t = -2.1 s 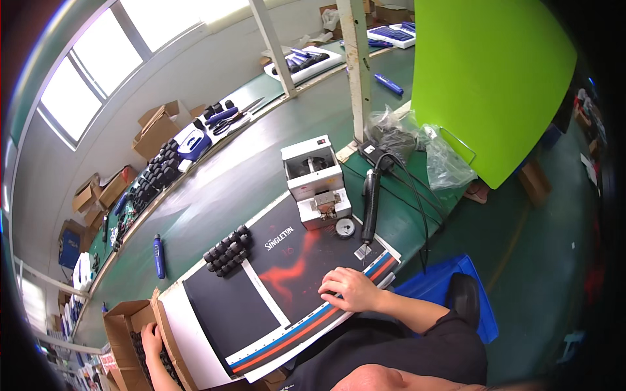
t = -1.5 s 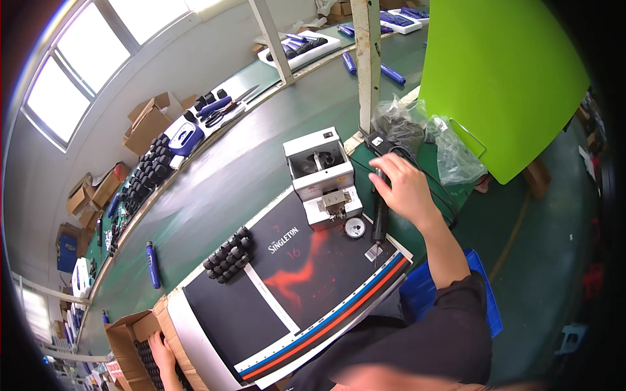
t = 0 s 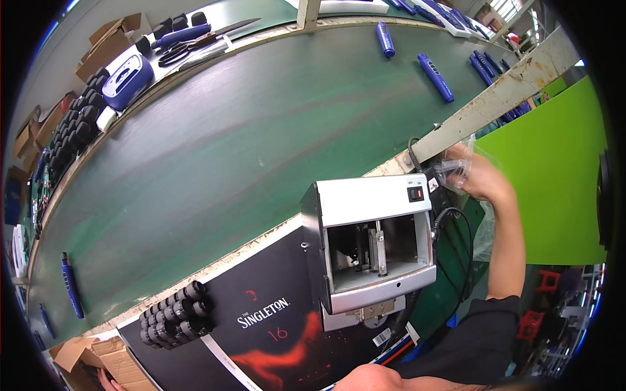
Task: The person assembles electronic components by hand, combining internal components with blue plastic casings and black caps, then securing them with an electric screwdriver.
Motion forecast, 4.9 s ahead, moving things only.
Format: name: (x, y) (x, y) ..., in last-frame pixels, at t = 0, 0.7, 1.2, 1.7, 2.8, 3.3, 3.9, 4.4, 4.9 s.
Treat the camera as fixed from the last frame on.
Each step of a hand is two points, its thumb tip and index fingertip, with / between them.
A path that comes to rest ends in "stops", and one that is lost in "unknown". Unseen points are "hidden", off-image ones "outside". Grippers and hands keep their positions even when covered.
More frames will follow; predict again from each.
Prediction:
blue plastic casing: (385, 39) (385, 39) (385, 39) (385, 39) (385, 39) (385, 39) (385, 39) (385, 39) (328, 45)
left hand: (112, 378)/(104, 368) (109, 375)/(102, 366) (110, 364)/(100, 355) (109, 361)/(99, 353) (109, 364)/(100, 355) (110, 366)/(101, 357) (104, 372)/(90, 362) (284, 334)/(276, 333) (280, 336)/(269, 342)
right hand: (449, 183)/(443, 154) (436, 169)/(435, 153) (430, 151)/(428, 141) (436, 125)/(435, 130) (474, 92)/(472, 131) (397, 134)/(380, 194) (394, 161)/(339, 142) (378, 58)/(381, 48) (319, 73)/(318, 57)

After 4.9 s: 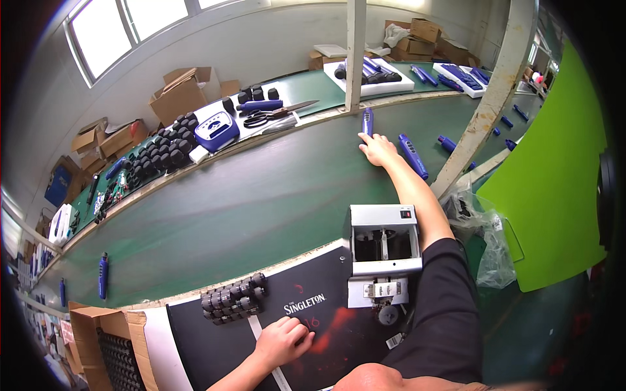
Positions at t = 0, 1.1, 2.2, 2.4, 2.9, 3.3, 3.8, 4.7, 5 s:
black electric screwdriver: hidden (419, 284) (447, 314) (451, 308) (433, 341) (425, 341) (451, 286) (419, 298) (419, 298)
blue plastic casing: (368, 123) (344, 348) (345, 335) (345, 336) (342, 335) (340, 336) (328, 351) (291, 352) (291, 340)
black cap: hidden hidden hidden hidden hidden hidden hidden (314, 343) (333, 324)
left hand: (311, 334)/(301, 337) (336, 338)/(336, 316) (334, 339)/(337, 319) (333, 340)/(338, 320) (330, 340)/(336, 321) (330, 340)/(336, 319) (316, 343)/(322, 324) (308, 343)/(305, 318) (298, 339)/(287, 312)
right hand: (361, 146)/(360, 133) (422, 268)/(441, 250) (419, 318)/(458, 259) (423, 311)/(460, 262) (401, 362)/(443, 298) (384, 365)/(422, 317) (464, 268)/(459, 257) (313, 353)/(310, 332) (331, 333)/(336, 316)

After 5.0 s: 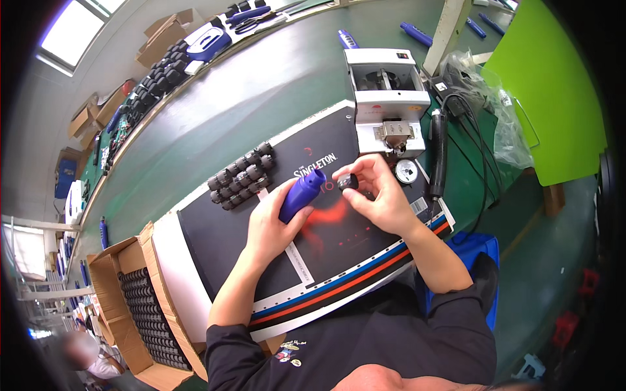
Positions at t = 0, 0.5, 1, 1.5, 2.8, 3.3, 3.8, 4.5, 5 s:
black electric screwdriver: (437, 156) (437, 156) (437, 156) (437, 156) (437, 156) (437, 156) (437, 156) (447, 158) (518, 112)
blue plastic casing: (300, 196) (300, 203) (294, 206) (294, 210) (299, 215) (350, 273) (206, 108) (173, 166) (173, 166)
blue plastic casing: (348, 40) (348, 40) (348, 40) (348, 40) (348, 40) (348, 40) (348, 40) (289, 70) (331, 155)
black cap: (347, 182) (334, 187) (325, 198) (324, 200) (324, 204) (383, 274) (210, 85) (170, 138) (170, 138)
left hand: (312, 210)/(297, 179) (301, 217)/(304, 185) (310, 220)/(303, 191) (314, 223)/(303, 195) (331, 224)/(314, 198) (361, 288)/(344, 258) (224, 119)/(216, 115) (308, 75)/(279, 74) (334, 177)/(315, 153)
right hand: (346, 194)/(348, 171) (339, 204)/(338, 186) (338, 202)/(343, 195) (343, 211)/(337, 189) (342, 210)/(339, 193) (395, 245)/(350, 226) (489, 183)/(464, 124) (448, 144)/(451, 135) (504, 107)/(517, 56)

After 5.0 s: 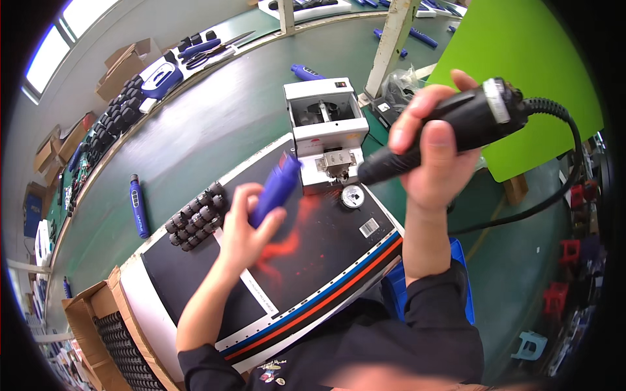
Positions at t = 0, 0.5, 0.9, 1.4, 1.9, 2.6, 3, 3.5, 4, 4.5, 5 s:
black electric screwdriver: (450, 129) (384, 122) (385, 177) (349, 184) (360, 196) (382, 187) stops
blue plastic casing: (275, 193) (295, 234) (290, 229) (289, 230) (290, 238) (171, 243) (242, 250) (249, 250) (253, 254) (247, 254) (255, 258)
black cap: hidden hidden hidden hidden hidden hidden (270, 247) (286, 234) (292, 246) (288, 244) (292, 249)
left hand: (282, 212)/(262, 191) (293, 249)/(288, 225) (294, 242)/(287, 216) (293, 243)/(287, 217) (295, 245)/(290, 220) (213, 226)/(203, 207) (267, 243)/(265, 222) (263, 257)/(258, 226) (257, 264)/(255, 240) (256, 260)/(251, 240) (262, 266)/(255, 246)
right hand: (432, 129)/(450, 71) (352, 116)/(374, 74) (366, 193)/(388, 124) (308, 209)/(327, 154) (343, 212)/(350, 149) (385, 156)/(395, 144) (280, 254)/(273, 230) (292, 242)/(287, 226) (285, 237)/(298, 238) (290, 253)/(293, 237) (291, 261)/(292, 243)

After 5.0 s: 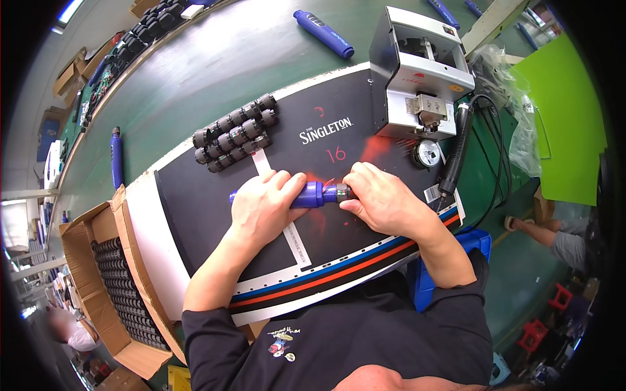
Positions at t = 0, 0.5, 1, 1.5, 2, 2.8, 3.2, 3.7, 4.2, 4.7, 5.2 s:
black electric screwdriver: (456, 152) (456, 152) (456, 152) (466, 154) (582, 140) (544, 114) (514, 144) (484, 143) (469, 149) (461, 154) (461, 154)
blue plastic casing: (301, 195) (300, 195) (139, 125) (94, 184) stops
blue plastic casing: (324, 34) (324, 34) (324, 34) (306, 18) (395, 153) (368, 168) (364, 164) (360, 164) (219, 120) (241, 153) (307, 166)
black cap: (343, 193) (344, 195) (140, 105) (74, 171) stops
black cap: hidden hidden hidden hidden hidden hidden hidden hidden hidden (277, 159) (347, 162)
left hand: (301, 205)/(301, 180) (306, 206)/(301, 181) (144, 134)/(128, 127) (308, 47)/(280, 21) (356, 170)/(343, 140) (351, 186)/(348, 153) (349, 182)/(347, 149) (349, 182)/(350, 149) (216, 138)/(204, 114) (271, 163)/(264, 137) (312, 184)/(303, 141)
right hand: (341, 207)/(348, 186) (341, 209)/(346, 184) (476, 135)/(491, 120) (475, 138)/(479, 120) (563, 129)/(577, 88) (518, 99)/(532, 66) (447, 147)/(489, 92) (423, 150)/(459, 92) (475, 122)/(474, 122) (445, 134)/(456, 115) (356, 183)/(355, 156)

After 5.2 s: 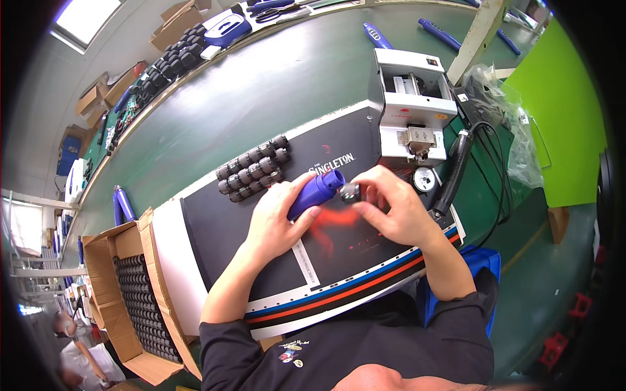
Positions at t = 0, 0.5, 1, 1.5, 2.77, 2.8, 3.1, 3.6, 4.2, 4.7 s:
black electric screwdriver: (451, 174) (451, 174) (451, 174) (451, 174) (484, 202) (487, 205) (521, 187) (491, 112) (502, 155) (452, 175)
blue plastic casing: (311, 195) (320, 198) (309, 208) (308, 211) (177, 149) stops
blue plastic casing: (378, 37) (378, 37) (378, 37) (378, 37) (338, 42) (333, 44) (337, 45) (368, 201) (360, 198) (357, 194)
black cap: (350, 193) (352, 198) (348, 210) (347, 214) (179, 120) stops
left hand: (320, 212)/(311, 175) (311, 219)/(319, 185) (312, 227)/(310, 198) (310, 234)/(311, 200) (330, 73)/(320, 61) (320, 74)/(309, 63) (307, 78)/(289, 71) (343, 218)/(345, 189) (346, 218)/(353, 190) (347, 213)/(353, 187)
right hand: (357, 210)/(355, 186) (358, 211)/(358, 187) (350, 225)/(352, 203) (344, 229)/(350, 208) (501, 184)/(492, 164) (511, 191)/(494, 170) (544, 183)/(541, 141) (470, 104)/(493, 67) (470, 154)/(506, 100) (410, 180)/(445, 125)

